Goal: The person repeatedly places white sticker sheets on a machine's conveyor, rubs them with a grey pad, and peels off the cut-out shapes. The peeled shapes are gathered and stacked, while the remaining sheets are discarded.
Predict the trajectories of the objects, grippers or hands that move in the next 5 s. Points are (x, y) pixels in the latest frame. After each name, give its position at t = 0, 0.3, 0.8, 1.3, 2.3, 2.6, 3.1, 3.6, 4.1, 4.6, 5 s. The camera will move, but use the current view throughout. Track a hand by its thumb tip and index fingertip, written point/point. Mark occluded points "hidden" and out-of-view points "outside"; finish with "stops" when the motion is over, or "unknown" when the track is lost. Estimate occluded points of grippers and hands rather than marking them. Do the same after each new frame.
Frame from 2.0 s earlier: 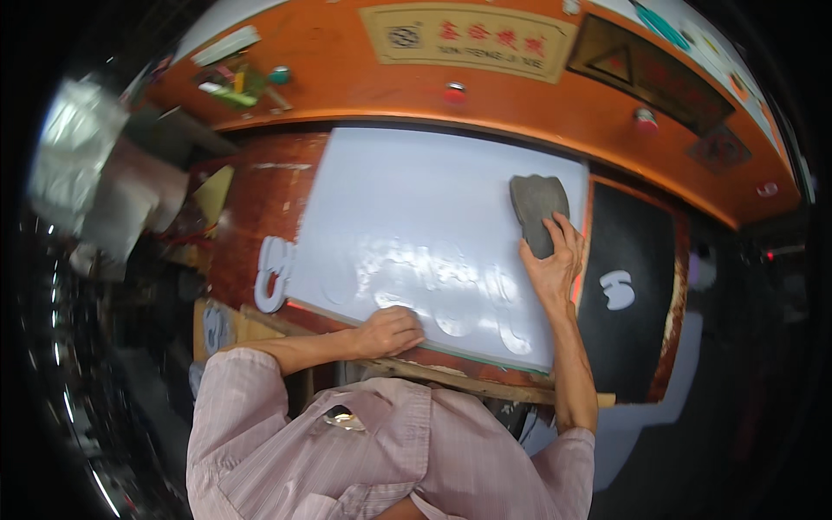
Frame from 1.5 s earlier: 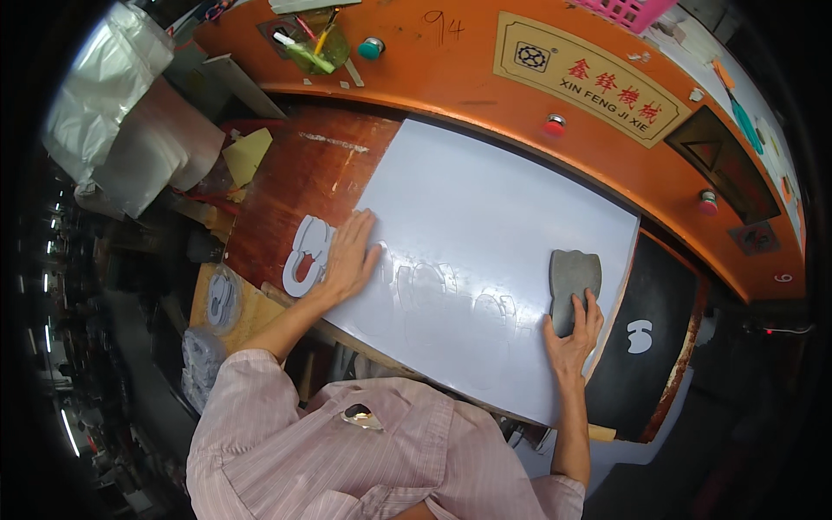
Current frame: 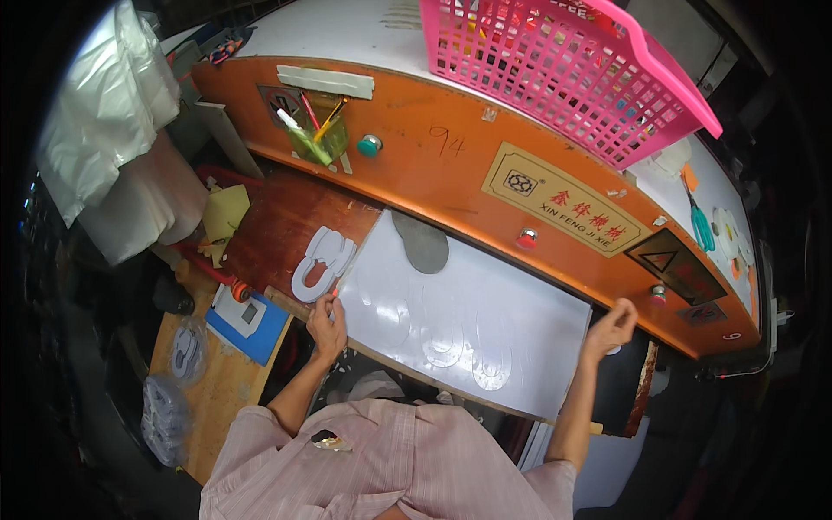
grey sole-shaped pad: (421, 240) (421, 240) (421, 240) (421, 240) (457, 282) (482, 267) (482, 267) (482, 267) (482, 267) (489, 283) (514, 302)
large white sticker sheet: (462, 305) (492, 286) (511, 304) (449, 330) (458, 296) (458, 296) (511, 274) (517, 300) (477, 315) stops
sliding wooden press tray: (449, 305) (468, 288) (484, 296) (445, 318) (451, 296) (451, 296) (509, 279) (515, 309) (473, 320) stops
left hand: (337, 300)/(334, 297) (363, 257)/(361, 260) (367, 261)/(363, 261) (333, 301)/(333, 301) (319, 338)/(320, 336) (334, 311)/(333, 309) (374, 238)/(372, 242) (380, 249)/(373, 250) (344, 291)/(343, 292) (326, 337)/(325, 335) (326, 333)/(325, 330)
right hand: (624, 301)/(621, 300) (648, 303)/(643, 304) (599, 358)/(588, 369) (559, 392)/(558, 396) (443, 308)/(459, 290) (505, 291)/(515, 284) (634, 298)/(632, 300) (598, 355)/(590, 364) (562, 368)/(567, 369) (480, 315)/(494, 295) (499, 328)/(516, 314)

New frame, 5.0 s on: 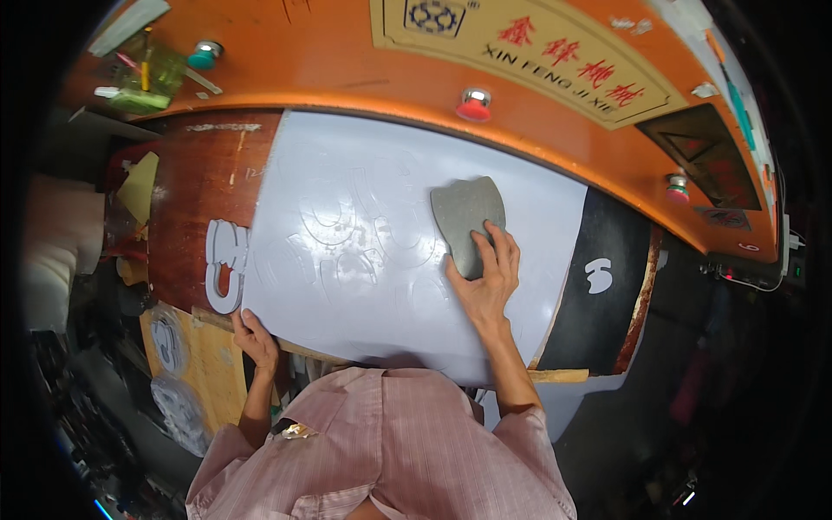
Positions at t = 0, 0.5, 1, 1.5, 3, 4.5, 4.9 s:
grey sole-shaped pad: (468, 221) (516, 190) hidden hidden (571, 223) (557, 223) (539, 273)
large white sticker sheet: (410, 247) (427, 222) (465, 182) (441, 212) (442, 250) (412, 207) (425, 241)
sliding wooden press tray: (406, 252) (423, 227) (486, 198) (450, 233) (455, 259) (411, 201) (439, 234)
left hand: (245, 309)/(246, 302) (242, 240)/(241, 236) (244, 168)/(250, 175) (242, 210)/(242, 206) (249, 283)/(243, 273) (240, 281)/(231, 265) (400, 356)/(404, 321)
right hand: (453, 258)/(474, 235) (652, 195)/(648, 202) (612, 254)/(608, 259) (578, 294)/(574, 292) (593, 241)/(600, 237) (550, 341)/(555, 334) (522, 317)/(555, 292)

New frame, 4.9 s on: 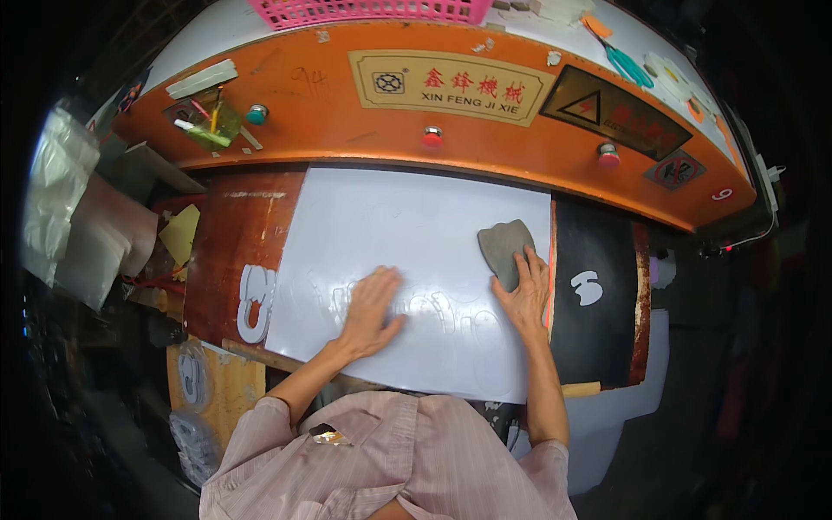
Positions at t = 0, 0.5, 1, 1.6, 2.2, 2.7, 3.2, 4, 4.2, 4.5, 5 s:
grey sole-shaped pad: (507, 251) (594, 313) (589, 296) stops
large white sticker sheet: (416, 276) (416, 276) (416, 276) (416, 276) (430, 251) (429, 247) (427, 247) (428, 249) (427, 252) (416, 249) (425, 249)
bunch of white U-shaped cut-outs: hidden hidden (533, 339) (539, 326) (522, 283) (465, 209) (476, 282) (448, 269) (441, 263) (435, 270) (420, 208)
left hand: (395, 314)/(394, 278) (489, 296)/(494, 260) (519, 299)/(529, 275) (552, 334)/(551, 330) (539, 278)/(528, 291) (479, 243)/(488, 225) (493, 307)/(496, 286) (446, 266)/(447, 277) (437, 259)/(442, 271) (442, 277)/(447, 268) (424, 187)/(420, 212)
right hand: (495, 280)/(517, 254) (586, 329)/(603, 319) (569, 373)/(561, 373) (556, 343)/(545, 341) (541, 327)/(534, 331) (524, 324)/(514, 323) (497, 314)/(490, 306) (456, 296)/(454, 295) (452, 293)/(453, 292) (441, 283)/(438, 282) (451, 282)/(444, 286)

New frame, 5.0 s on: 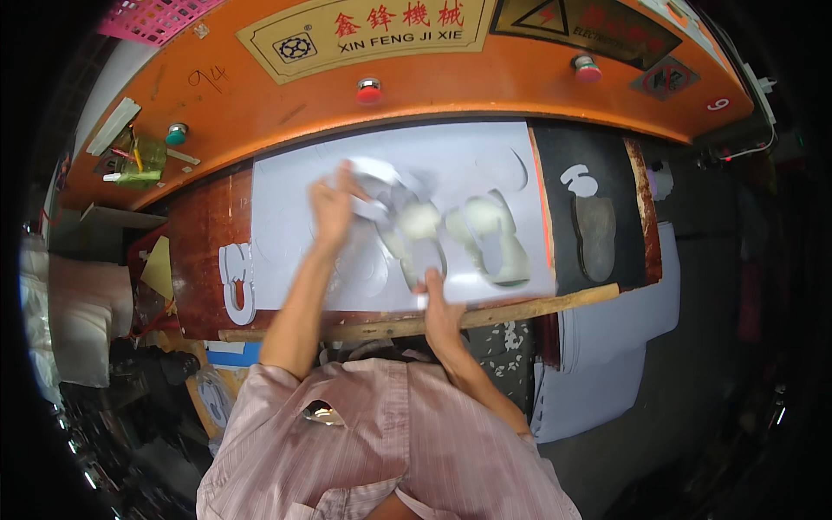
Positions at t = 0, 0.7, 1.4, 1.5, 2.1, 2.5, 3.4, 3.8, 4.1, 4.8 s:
large white sticker sheet: (400, 218) (377, 223) (364, 233) (359, 235) (355, 229) (363, 237) (456, 236) (460, 228) (478, 213) (471, 226)
bunch of white U-shaped cut-outs: (373, 188) (290, 177) (248, 199) (215, 191) (285, 265) (239, 240) (359, 204) (419, 164) (517, 239) (468, 173)
left hand: (367, 166)/(372, 196) (309, 231)/(307, 204) (219, 193)/(225, 215) (178, 179)/(186, 202) (299, 304)/(295, 274) (213, 227)/(223, 241) (377, 218)/(376, 201) (430, 183)/(424, 158) (545, 283)/(548, 248) (466, 143)/(459, 168)
right hand: (427, 268)/(422, 272) (383, 308)/(381, 301) (380, 300)/(374, 297) (381, 302)/(378, 298) (318, 307)/(313, 300) (342, 328)/(345, 332) (558, 272)/(558, 278) (546, 291)/(540, 291) (561, 263)/(542, 269) (549, 287)/(551, 288)

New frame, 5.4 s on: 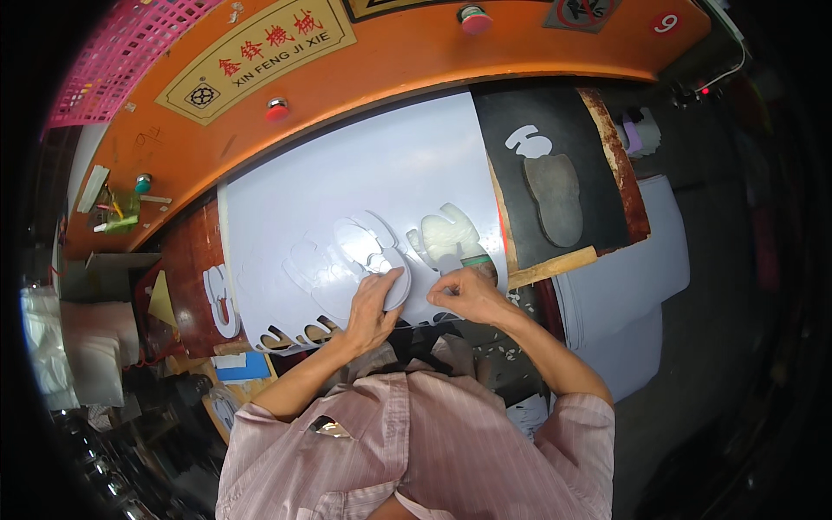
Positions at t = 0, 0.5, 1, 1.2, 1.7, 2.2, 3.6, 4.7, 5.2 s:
large white sticker sheet: (364, 221) (361, 219) (330, 229) (327, 235) (311, 243) (298, 239) (291, 249) (272, 250) (272, 249)
bunch of white U-shaped cut-outs: (377, 257) (376, 258) (302, 247) (228, 224) (269, 275) (271, 272) (242, 291) (137, 266) (153, 281)
left hand: (405, 306)/(399, 272) (394, 302)/(395, 272) (295, 241)/(306, 256) (208, 210)/(225, 225) (293, 314)/(283, 283) (291, 312)/(284, 282) (258, 337)/(247, 307) (128, 256)/(140, 253) (145, 271)/(156, 264)
right hand: (429, 295)/(433, 293) (427, 288)/(430, 287) (372, 278)/(377, 286) (389, 272)/(395, 279) (323, 318)/(329, 320) (308, 299)/(312, 298) (272, 331)/(272, 333) (237, 298)/(250, 307) (205, 290)/(221, 295)

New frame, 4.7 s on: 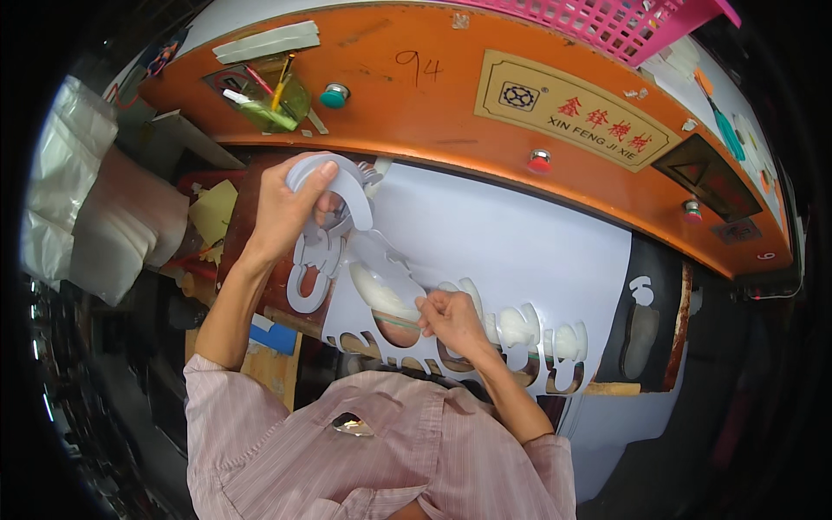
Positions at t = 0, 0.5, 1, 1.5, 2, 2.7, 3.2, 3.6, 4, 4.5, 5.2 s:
bunch of white U-shaped cut-outs: (333, 192) (357, 232) (291, 210) (349, 233) (381, 238) (382, 243) (391, 256) (384, 265) (390, 263) (318, 256) (290, 269)
left hand: (336, 169)/(341, 176) (364, 215)/(366, 212) (275, 180)/(295, 173) (343, 225)/(352, 197) (371, 220)/(392, 206) (371, 229)/(387, 212) (400, 270)/(406, 239) (384, 255)/(393, 251) (376, 229)/(377, 245) (309, 263)/(314, 243) (283, 282)/(257, 259)
right hand: (418, 303)/(422, 317) (383, 273)/(389, 286) (397, 283)/(409, 275) (379, 278)/(399, 248) (404, 263)/(427, 238) (416, 266)/(422, 236) (411, 270)/(418, 237) (399, 291)/(402, 262) (407, 299)/(410, 274) (354, 264)/(349, 246) (318, 245)/(322, 232)

